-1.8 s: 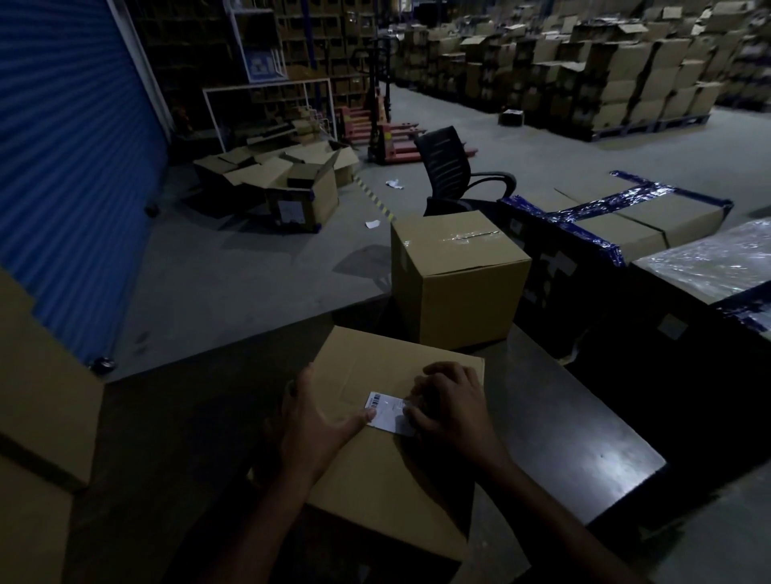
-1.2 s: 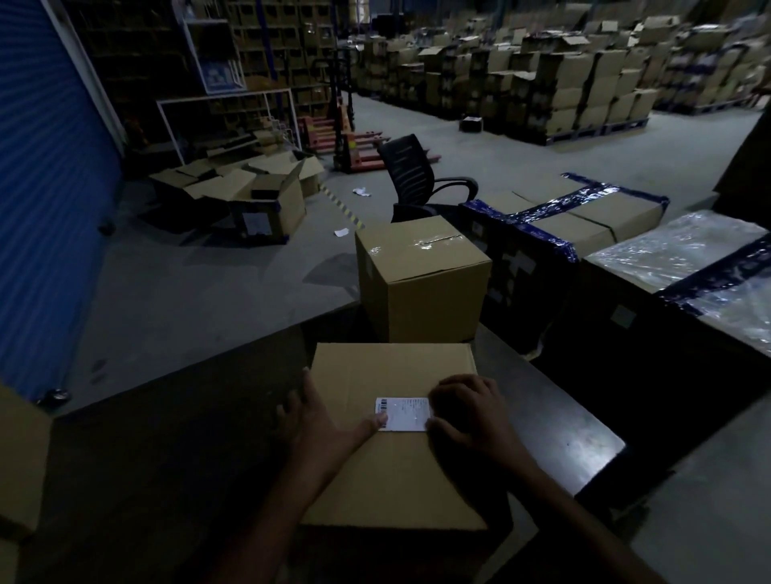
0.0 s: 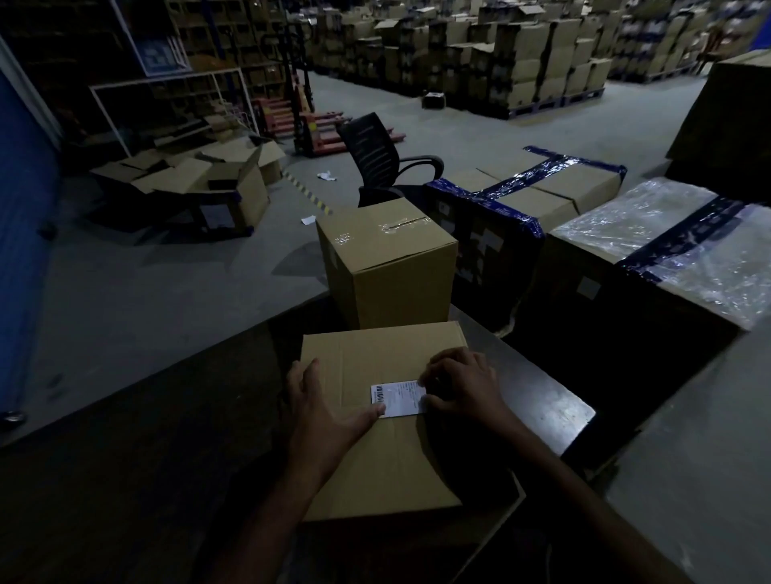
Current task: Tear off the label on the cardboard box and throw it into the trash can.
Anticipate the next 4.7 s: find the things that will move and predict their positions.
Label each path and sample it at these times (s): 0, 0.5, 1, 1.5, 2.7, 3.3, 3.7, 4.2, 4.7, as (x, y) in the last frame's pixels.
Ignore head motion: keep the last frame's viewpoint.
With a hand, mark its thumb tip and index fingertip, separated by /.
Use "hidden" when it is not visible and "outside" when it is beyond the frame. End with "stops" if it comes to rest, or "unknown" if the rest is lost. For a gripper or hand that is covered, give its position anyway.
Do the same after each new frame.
left hand: (383, 406)/(314, 356) (385, 408)/(314, 357) (382, 408)/(313, 357) (382, 407)/(313, 356) (381, 406)/(313, 356) (380, 407)/(314, 359) (382, 408)/(312, 358) (380, 407)/(311, 358) (369, 422)/(297, 387)
right hand: (420, 394)/(420, 376) (419, 395)/(419, 378) (420, 396)/(420, 376) (420, 396)/(419, 373) (418, 395)/(419, 374) (419, 396)/(421, 378) (419, 396)/(422, 373) (423, 394)/(434, 365) (421, 373)/(427, 358)

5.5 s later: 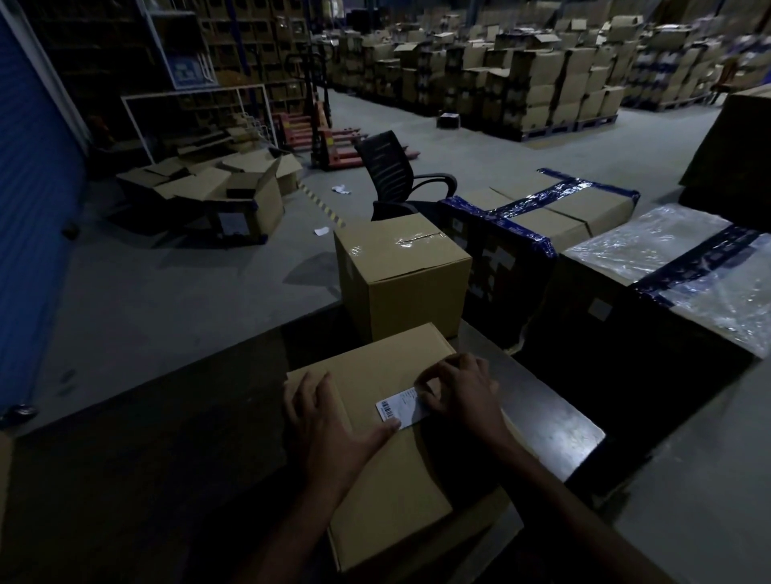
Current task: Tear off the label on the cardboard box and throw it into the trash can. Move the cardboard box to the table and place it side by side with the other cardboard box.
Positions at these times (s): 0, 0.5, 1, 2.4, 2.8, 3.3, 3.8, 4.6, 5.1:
brown cardboard box: (395, 448) (394, 447) (396, 447) (385, 436) (397, 442) (382, 436) stops
white barcode label: (404, 408) (405, 408) (404, 409) (429, 398) (507, 428) (682, 573) outside hidden hidden
left hand: (394, 417)/(325, 370) (396, 418)/(326, 371) (400, 418)/(326, 371) (347, 398)/(339, 375) (409, 406)/(404, 372) (677, 557)/(672, 537) outside (628, 460)/(619, 437) (459, 424)/(446, 399)
right hand: (418, 387)/(419, 376) (422, 377)/(423, 376) (416, 380)/(419, 378) (447, 378)/(442, 365) (535, 419)/(535, 414) outside/(671, 581) outside (607, 462)/(603, 464) (482, 429)/(482, 402)

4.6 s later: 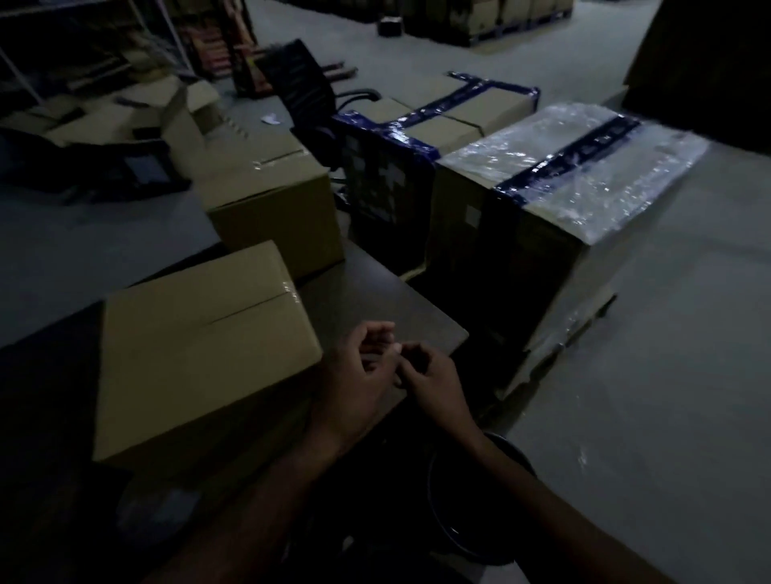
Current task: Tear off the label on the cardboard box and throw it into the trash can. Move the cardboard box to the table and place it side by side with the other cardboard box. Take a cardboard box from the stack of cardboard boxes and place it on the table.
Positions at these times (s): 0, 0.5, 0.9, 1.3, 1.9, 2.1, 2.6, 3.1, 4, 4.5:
brown cardboard box: (205, 367) (205, 367) (219, 360) (154, 358) (117, 295) (122, 263) (135, 251) (147, 239) (138, 232) (138, 232)
left hand: (394, 346)/(392, 327) (217, 334)/(207, 312) (132, 367)/(107, 346) (39, 361)/outside outside (14, 261)/(7, 264) (91, 266)/(33, 244) (88, 249)/(41, 232) outside unknown
right hand: (391, 352)/(387, 354) (259, 336)/(267, 312) (243, 316)/(259, 286) (170, 329)/(198, 284) (122, 259)/(160, 218) (139, 243)/(153, 201) (167, 246)/(150, 222) (157, 239)/(157, 214) outside outside

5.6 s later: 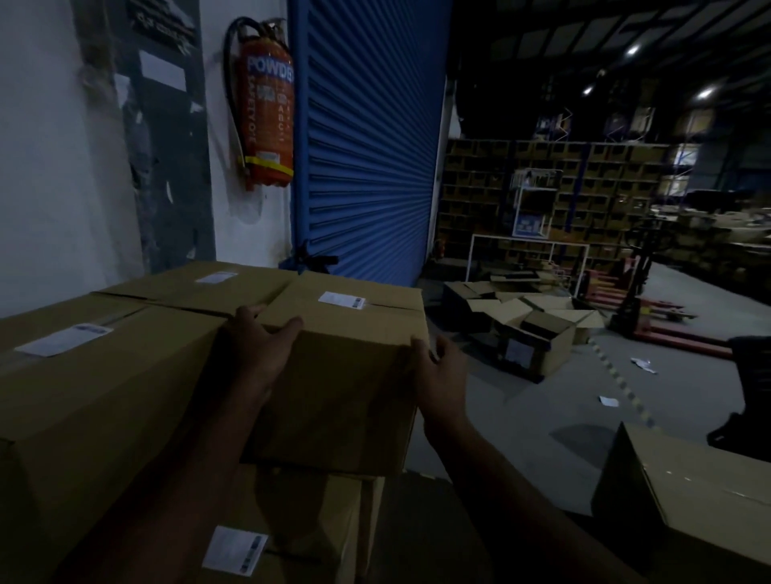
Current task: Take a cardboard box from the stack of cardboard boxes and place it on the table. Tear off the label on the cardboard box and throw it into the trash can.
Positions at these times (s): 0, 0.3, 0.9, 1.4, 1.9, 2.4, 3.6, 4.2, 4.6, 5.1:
brown cardboard box: (340, 373) (371, 391) outside outside outside outside outside outside outside outside
white barcode label: (342, 300) (364, 305) (613, 441) outside outside outside outside outside outside outside
left hand: (301, 317)/(261, 306) (321, 324)/(278, 308) (606, 528)/(513, 435) outside outside outside outside outside outside outside
right hand: (417, 338)/(429, 332) (447, 351)/(459, 338) outside outside outside outside outside outside outside outside

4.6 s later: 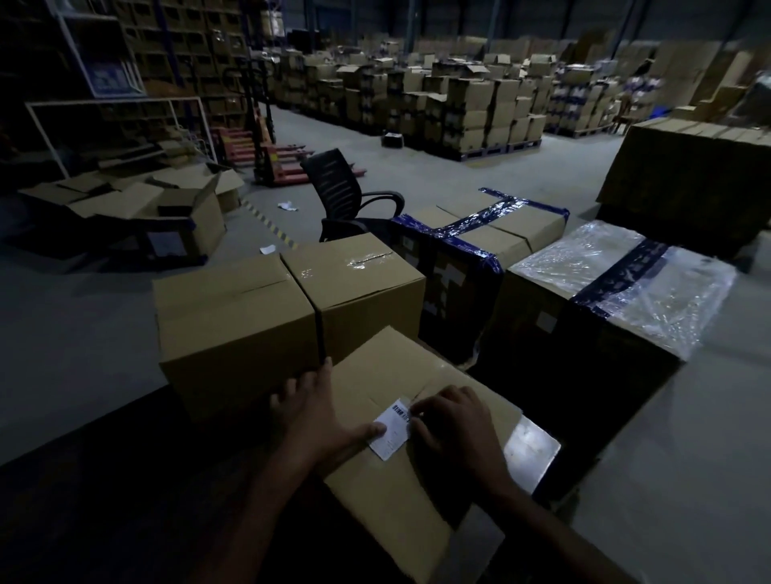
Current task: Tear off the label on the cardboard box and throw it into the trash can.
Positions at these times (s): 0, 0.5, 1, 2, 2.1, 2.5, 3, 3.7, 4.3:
white barcode label: (393, 430) (396, 438) (394, 441) (395, 438) (395, 439) (395, 440) (397, 441) (415, 433) (409, 438)
left hand: (386, 420)/(323, 352) (390, 434)/(325, 369) (391, 433)/(326, 370) (391, 436)/(325, 373) (390, 435)/(324, 373) (389, 435)/(322, 371) (388, 434)/(319, 373) (352, 418)/(294, 376) (410, 429)/(342, 367)
right hand: (409, 419)/(409, 411) (402, 424)/(407, 414) (401, 425)/(395, 408) (404, 429)/(403, 419) (406, 430)/(407, 422) (412, 431)/(415, 421) (415, 441)/(416, 435) (429, 398)/(419, 384) (414, 410)/(412, 408)

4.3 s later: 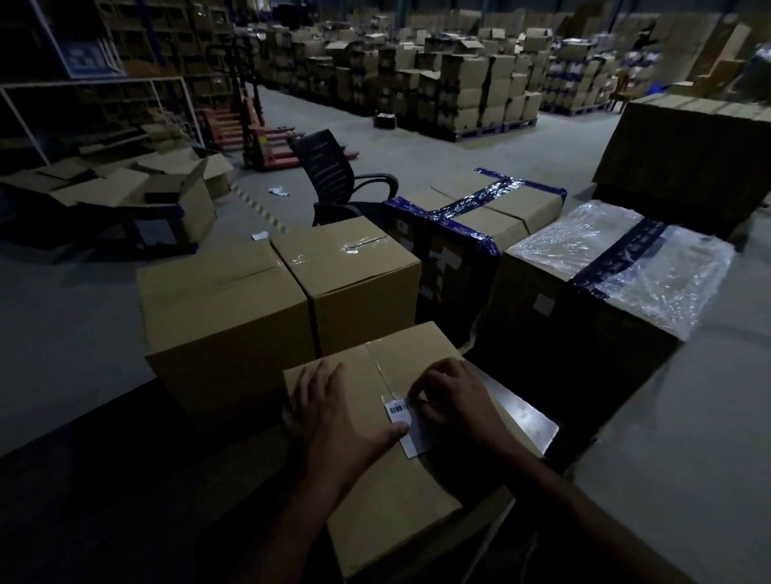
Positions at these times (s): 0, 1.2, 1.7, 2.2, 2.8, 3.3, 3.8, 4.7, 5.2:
brown cardboard box: (400, 448) (409, 453) (415, 451) (416, 451) (414, 453) (415, 450) (406, 452) stops
white barcode label: (407, 426) (409, 423) (419, 420) (414, 418) (415, 419) (421, 419) stops
left hand: (408, 418)/(336, 355) (408, 423)/(359, 324) (404, 412)/(326, 354) (407, 414)/(327, 356) (406, 414)/(327, 356) (406, 408)/(323, 354) (403, 408)/(318, 348) (417, 413)/(334, 349) (416, 413)/(334, 350)
right hand: (412, 398)/(409, 396) (424, 430)/(431, 413) (424, 411)/(424, 399) (415, 416)/(420, 400) (420, 413)/(426, 399) (442, 434)/(447, 416) (437, 415)/(434, 399) (437, 421)/(444, 408) (440, 421)/(460, 402)

